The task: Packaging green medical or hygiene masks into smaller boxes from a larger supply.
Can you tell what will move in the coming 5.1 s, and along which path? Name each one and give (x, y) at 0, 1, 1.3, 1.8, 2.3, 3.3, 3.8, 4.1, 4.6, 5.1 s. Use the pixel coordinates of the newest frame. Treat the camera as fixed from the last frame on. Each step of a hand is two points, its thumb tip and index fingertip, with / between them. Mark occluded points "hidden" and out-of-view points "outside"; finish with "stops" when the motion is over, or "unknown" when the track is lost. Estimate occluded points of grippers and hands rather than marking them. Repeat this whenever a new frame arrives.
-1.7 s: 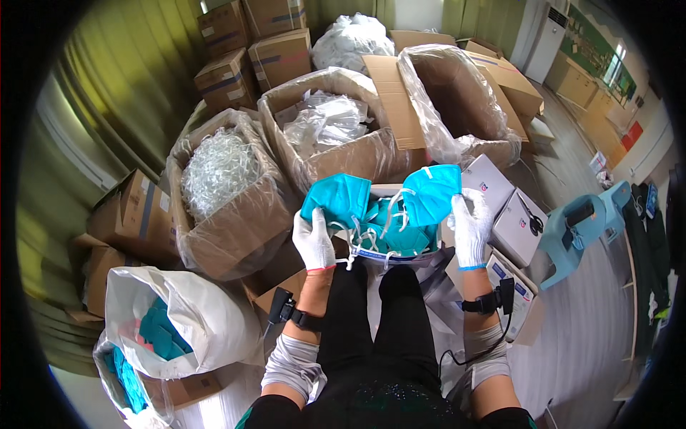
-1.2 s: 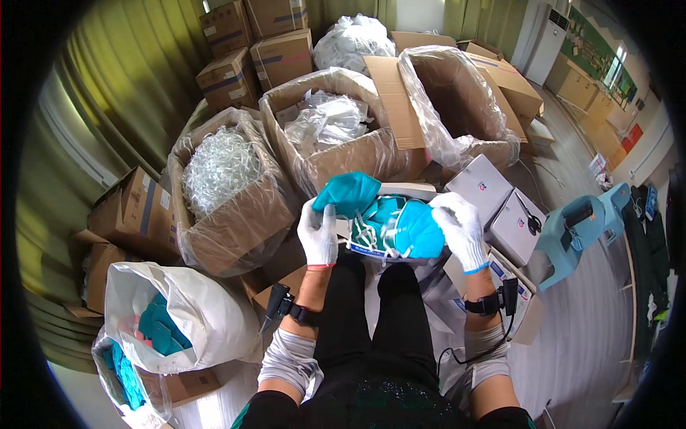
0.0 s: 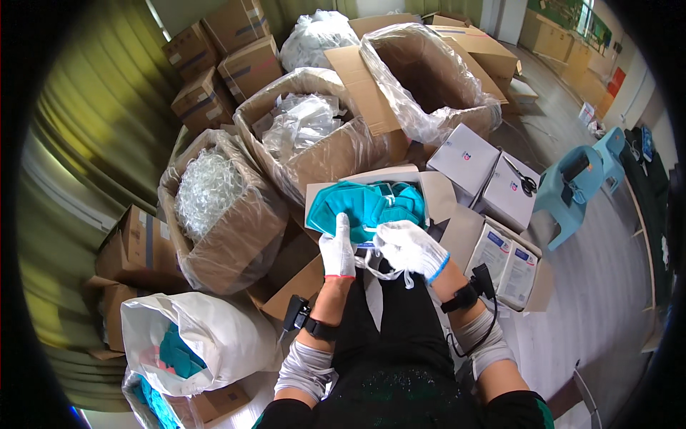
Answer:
stack of teal masks: (345, 211) (388, 234) (365, 239) (327, 243) (378, 303) (157, 335) stops
bundle of white elastic straps: (381, 266) (383, 299) (365, 291) (367, 300) (427, 195) (367, 226) (381, 236) (383, 233) (379, 278) (408, 299)
left hand: (345, 216)/(351, 218) (363, 251)/(381, 264) (349, 278)/(357, 264) (336, 254)/(333, 252) (373, 304)/(373, 302) (323, 261)/(333, 245) (357, 256)/(382, 258) (383, 264)/(386, 264) (369, 281)/(373, 276) (384, 309)/(379, 327)
right hand: (381, 228)/(383, 240) (376, 249)/(353, 242) (382, 247)/(377, 237) (352, 267)/(351, 279) (411, 176)/(400, 180) (373, 187)/(362, 201) (383, 191)/(379, 205) (383, 197)/(376, 209) (365, 270)/(376, 280) (429, 262)/(437, 286)

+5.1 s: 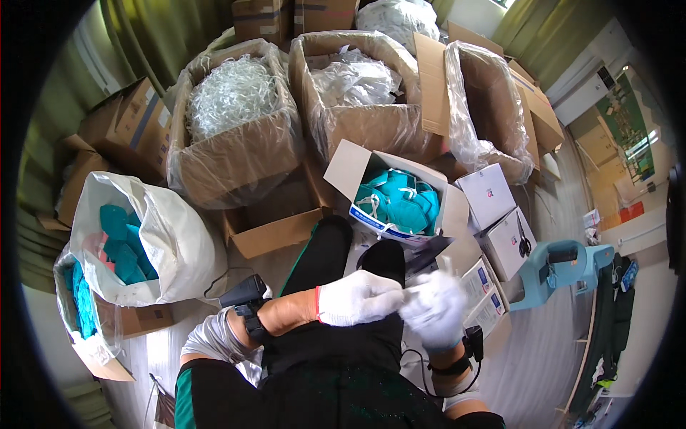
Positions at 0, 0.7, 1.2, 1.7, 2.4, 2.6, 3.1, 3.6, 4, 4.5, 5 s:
bundle of white elastic straps: (420, 295) (435, 252) (424, 254) (421, 244) (395, 297) (419, 297) (454, 279) (356, 244) (300, 231) hidden hidden
left hand: (398, 295)/(381, 311) (415, 275)/(412, 271) (404, 251)/(398, 268) (406, 264)/(401, 259) (389, 300)/(386, 305) (403, 293)/(391, 310) (284, 210)/(296, 218) (362, 257)/(350, 236) (301, 228)/(304, 225) (232, 100)/(233, 107) (359, 182)/(356, 179)
right hand: (450, 269)/(448, 293) (453, 227)/(444, 235) (425, 241)/(417, 244) (418, 237)/(408, 242) (386, 303)/(383, 306) (434, 273)/(442, 302) (466, 257)/(461, 285) (378, 233)/(353, 239) (324, 271)/(315, 259) (383, 296)/(375, 298) (367, 283)/(359, 283)

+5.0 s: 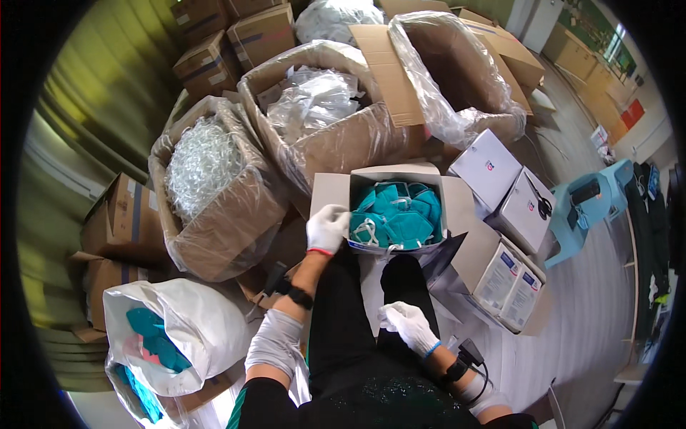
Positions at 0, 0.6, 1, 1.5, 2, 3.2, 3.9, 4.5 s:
stack of teal masks: hidden (377, 196) (376, 180) (411, 208) (437, 221) (400, 225) (406, 248) (439, 280)
bundle of white elastic straps: hidden hidden hidden hidden hidden hidden (431, 249) (416, 320)
left hand: (348, 213)/(345, 211) (369, 205)/(361, 202) (356, 207)/(359, 196) (375, 226)/(380, 216) (381, 220)/(384, 206) (367, 224)/(375, 221) (411, 260)/(410, 246) (402, 277)/(415, 286)
right hand: (388, 311)/(381, 312) (397, 315)/(389, 318) (420, 259)/(421, 248) (415, 219)/(419, 212) (447, 219)/(447, 207) (438, 228)/(439, 211) (449, 206)/(444, 215) (425, 269)/(398, 268)

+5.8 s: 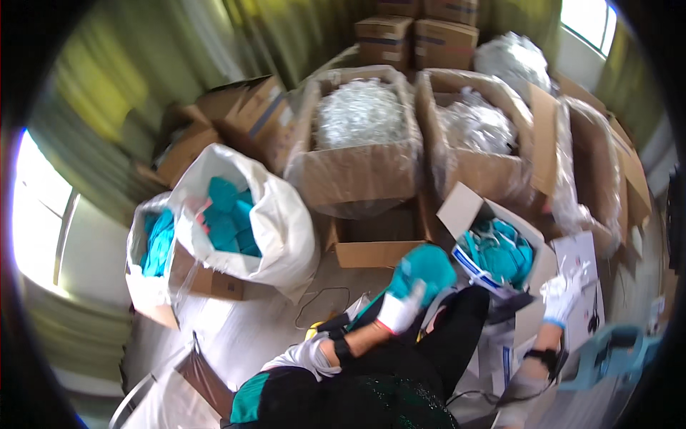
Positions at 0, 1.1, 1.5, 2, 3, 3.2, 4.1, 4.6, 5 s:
stack of teal masks: (422, 273) (234, 202) stops
bundle of white elastic straps: (568, 282) (509, 272) (517, 278) (526, 281) (478, 307) (480, 310) (481, 299) (477, 298) (490, 291)
left hand: (423, 286)/(425, 286) (482, 275)/(493, 279) (482, 284)/(485, 280) (478, 295)/(489, 273) (475, 299)/(473, 297) (475, 305)/(474, 308) (476, 296)/(473, 306) (473, 299)/(474, 302) (483, 302)/(480, 310)
right hand: (583, 268)/(570, 277) (540, 242)/(534, 251) (549, 251)/(542, 257) (554, 257)/(550, 245) (474, 299)/(472, 307) (488, 297)/(483, 298) (485, 300)/(475, 304) (473, 305)/(471, 308) (490, 287)/(492, 290)

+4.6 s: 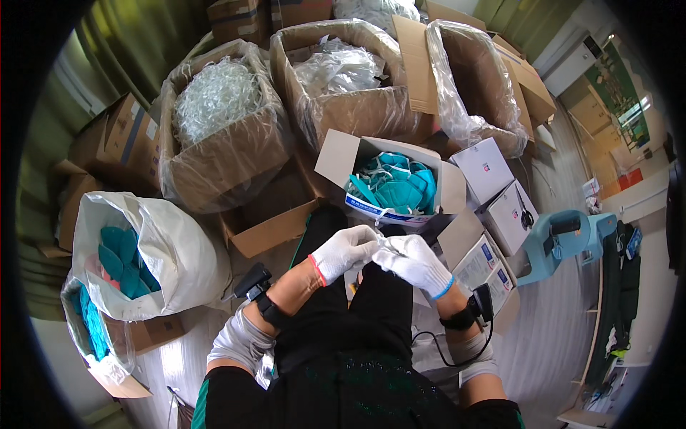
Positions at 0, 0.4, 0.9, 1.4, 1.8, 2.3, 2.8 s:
bundle of white elastic straps: (382, 242) (393, 230) (391, 218) (466, 193) (435, 214) (441, 220) (429, 221)
left hand: (377, 245)/(380, 248) (391, 244)/(390, 253) (383, 235)/(378, 249) (351, 272)/(344, 284) (383, 211)/(400, 227) (409, 252)/(417, 273) (408, 232)/(412, 250)
right hand: (380, 251)/(379, 254) (391, 226)/(394, 228) (393, 210)/(396, 207) (463, 185)/(460, 187) (444, 178)/(443, 186) (456, 180)/(456, 194) (443, 189)/(437, 188)

